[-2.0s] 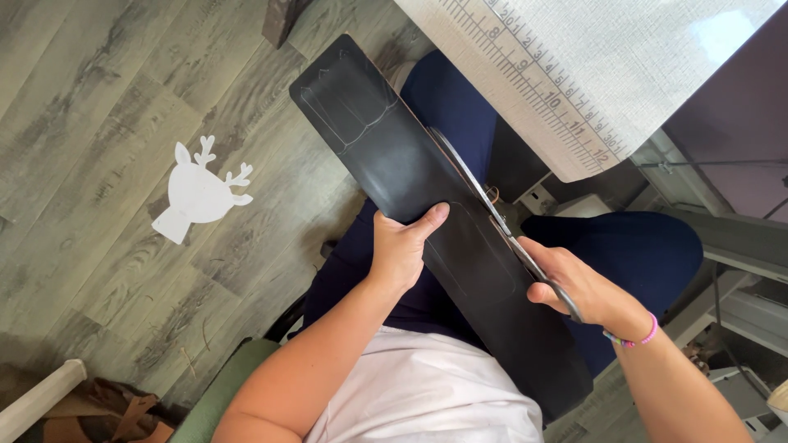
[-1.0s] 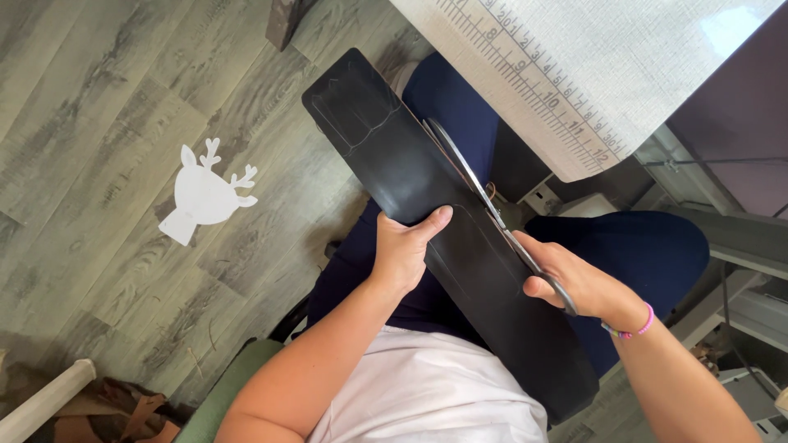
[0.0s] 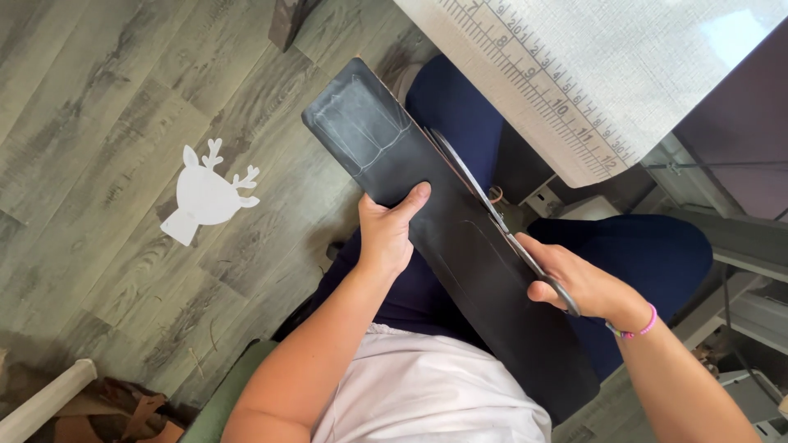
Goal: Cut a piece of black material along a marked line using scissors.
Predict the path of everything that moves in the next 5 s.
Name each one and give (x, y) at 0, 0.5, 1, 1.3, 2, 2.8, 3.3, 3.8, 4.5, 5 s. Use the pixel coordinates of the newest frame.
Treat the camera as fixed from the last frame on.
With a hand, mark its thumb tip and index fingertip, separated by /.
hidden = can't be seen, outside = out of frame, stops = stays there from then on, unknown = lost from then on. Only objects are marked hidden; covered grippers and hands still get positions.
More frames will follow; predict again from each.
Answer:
long black leather strip: (456, 244) (454, 243) (457, 245) (459, 245) (460, 245) (462, 246) (466, 246) (468, 255) (470, 266) (473, 268)
large metal scissors: (501, 224) (502, 226) (501, 227) (497, 220) (493, 215) (487, 209) (492, 185) (566, 212) (493, 227) (492, 223)
left hand: (431, 181)/(410, 169) (430, 180)/(409, 171) (430, 183)/(409, 172) (437, 186)/(416, 173) (439, 190)/(419, 175) (443, 192)/(422, 177) (449, 194)/(429, 179) (428, 193)/(417, 177) (430, 198)/(408, 181) (433, 197)/(412, 179)
right hand: (532, 290)/(506, 263) (530, 290)/(514, 266) (519, 296)/(527, 276) (520, 291)/(518, 270) (517, 291)/(516, 267) (506, 278)/(512, 260) (497, 257)/(509, 243) (548, 250)/(565, 232) (509, 286)/(479, 254) (512, 279)/(483, 240)

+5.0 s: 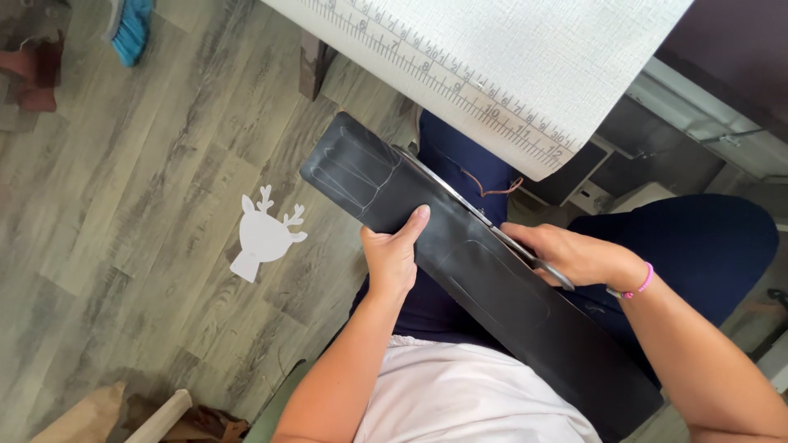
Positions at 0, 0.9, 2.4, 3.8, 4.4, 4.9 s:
left hand: (431, 209)/(411, 196) (445, 210)/(424, 194) (449, 197)/(432, 186) (454, 202)/(434, 187) (455, 205)/(434, 189) (446, 196)/(429, 186)
right hand: (514, 279)/(488, 245) (504, 278)/(501, 255) (499, 280)/(513, 261) (506, 281)/(493, 250) (491, 277)/(503, 254) (506, 290)/(510, 261)

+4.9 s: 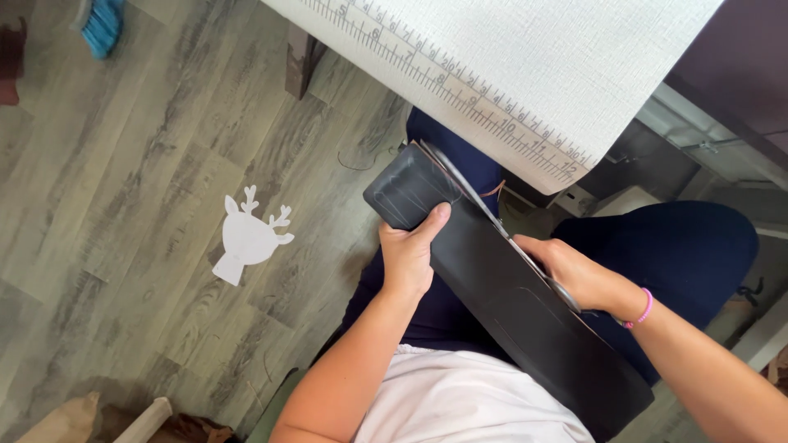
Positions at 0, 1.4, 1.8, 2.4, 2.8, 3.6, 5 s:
long black leather strip: (495, 283) (496, 287) (499, 289) (498, 295) stops
large metal scissors: (502, 230) (495, 225) (492, 221) (493, 229) (491, 225) (492, 225) (481, 214)
right hand: (508, 298)/(510, 269) (495, 288)/(503, 263) (491, 272)/(499, 256) (495, 292)/(502, 266) (495, 280)/(504, 266) (488, 276)/(500, 258) (483, 266)/(492, 249)

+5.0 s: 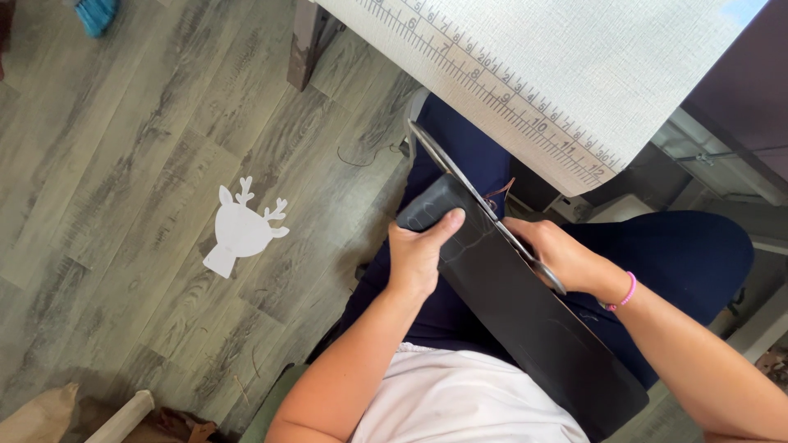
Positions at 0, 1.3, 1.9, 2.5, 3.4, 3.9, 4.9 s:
long black leather strip: (510, 299) (528, 320) (540, 334) (530, 325) (526, 349) (514, 358) (527, 358)
large metal scissors: (491, 214) (535, 219) (551, 234) (560, 236) (572, 317) (542, 297) (554, 270)
thin brown leather offcut: (502, 190) (502, 190) (502, 190) (502, 190) (502, 190) (575, 267) hidden
left hand: (469, 211)/(453, 199) (481, 230)/(476, 220) (497, 247)/(492, 244) (478, 234)/(469, 231) (522, 201)/(497, 154) (532, 280)/(555, 216) (336, 222)/(300, 203)
right hand: (492, 266)/(500, 249) (593, 288)/(560, 260) (618, 306)/(595, 275) (586, 315)/(599, 287) (557, 360)/(579, 332) (532, 352)/(552, 329) (530, 346)/(546, 309)

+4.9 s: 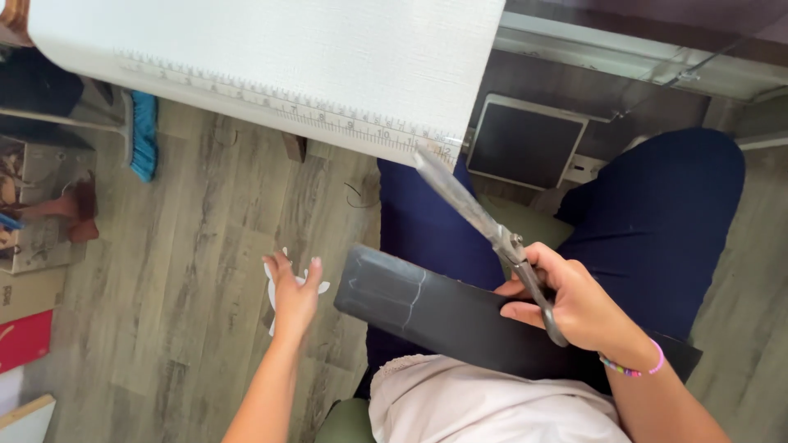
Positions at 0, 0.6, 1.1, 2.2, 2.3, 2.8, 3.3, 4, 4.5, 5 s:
long black leather strip: (502, 331) (497, 337) (442, 308) (407, 289) (408, 287) (409, 287) (409, 289) (414, 288) stops
large metal scissors: (502, 241) (483, 264) (488, 269) (415, 254) (416, 251) (421, 252) (421, 251) (416, 248) stops
left hand: (322, 261)/(293, 255) (437, 339)/(449, 304) (332, 277)/(340, 250) (380, 272)/(372, 253) stops
right hand: (501, 318)/(509, 280) (494, 318)/(506, 295) (521, 325)/(521, 295) (451, 294)/(450, 293) (452, 296)/(459, 290) (455, 301)/(472, 287) (459, 305)/(464, 294) (455, 299)/(462, 284) (456, 298)/(471, 282) (454, 297)/(469, 278)

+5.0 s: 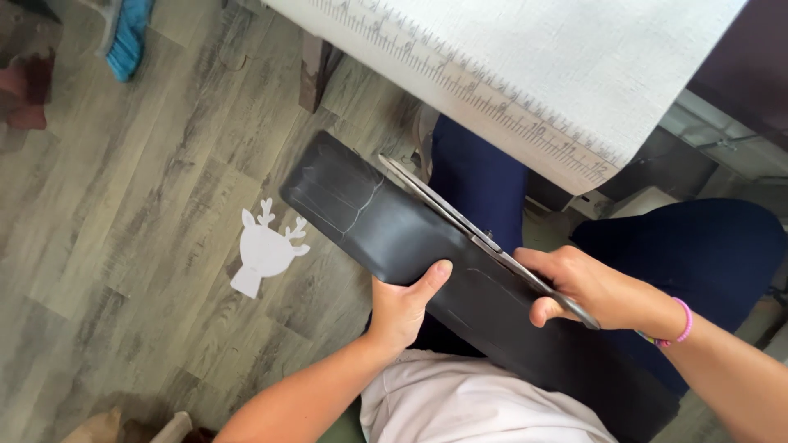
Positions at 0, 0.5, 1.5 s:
long black leather strip: (477, 295) (475, 273) (458, 262)
large metal scissors: (490, 245) (568, 235) (636, 265)
left hand: (444, 262)/(432, 239) (359, 199)/(339, 183) (268, 174)/(272, 162)
right hand: (537, 316)/(530, 293) (579, 300)/(575, 272) (666, 355)/(663, 302)

